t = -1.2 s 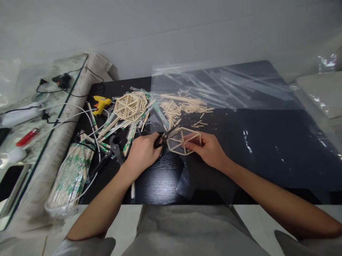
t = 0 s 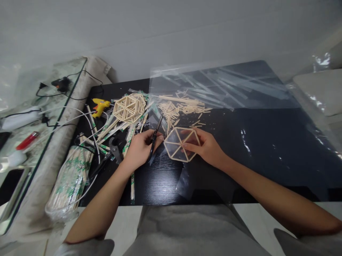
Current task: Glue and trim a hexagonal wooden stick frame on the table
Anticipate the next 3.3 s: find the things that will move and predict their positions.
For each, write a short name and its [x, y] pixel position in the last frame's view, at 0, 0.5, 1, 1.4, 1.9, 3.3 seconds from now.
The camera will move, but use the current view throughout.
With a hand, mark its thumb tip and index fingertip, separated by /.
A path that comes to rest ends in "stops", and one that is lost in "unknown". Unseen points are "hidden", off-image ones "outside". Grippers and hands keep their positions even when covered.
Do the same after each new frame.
hexagonal wooden stick frame: [182, 144] [181, 144] [183, 141] [184, 146] [189, 136] [189, 138]
black-handled scissors: [155, 136] [156, 138] [157, 137] [158, 137] [164, 136] [164, 138]
left hand: [163, 138]/[162, 139] [170, 141]/[164, 145] [172, 143]/[166, 145] [166, 140]/[159, 145] [161, 143]/[155, 147] [157, 143]/[155, 146]
right hand: [181, 146]/[181, 134] [181, 145]/[182, 127] [184, 142]/[193, 127] [182, 150]/[191, 136] [188, 138]/[198, 130] [186, 141]/[188, 132]

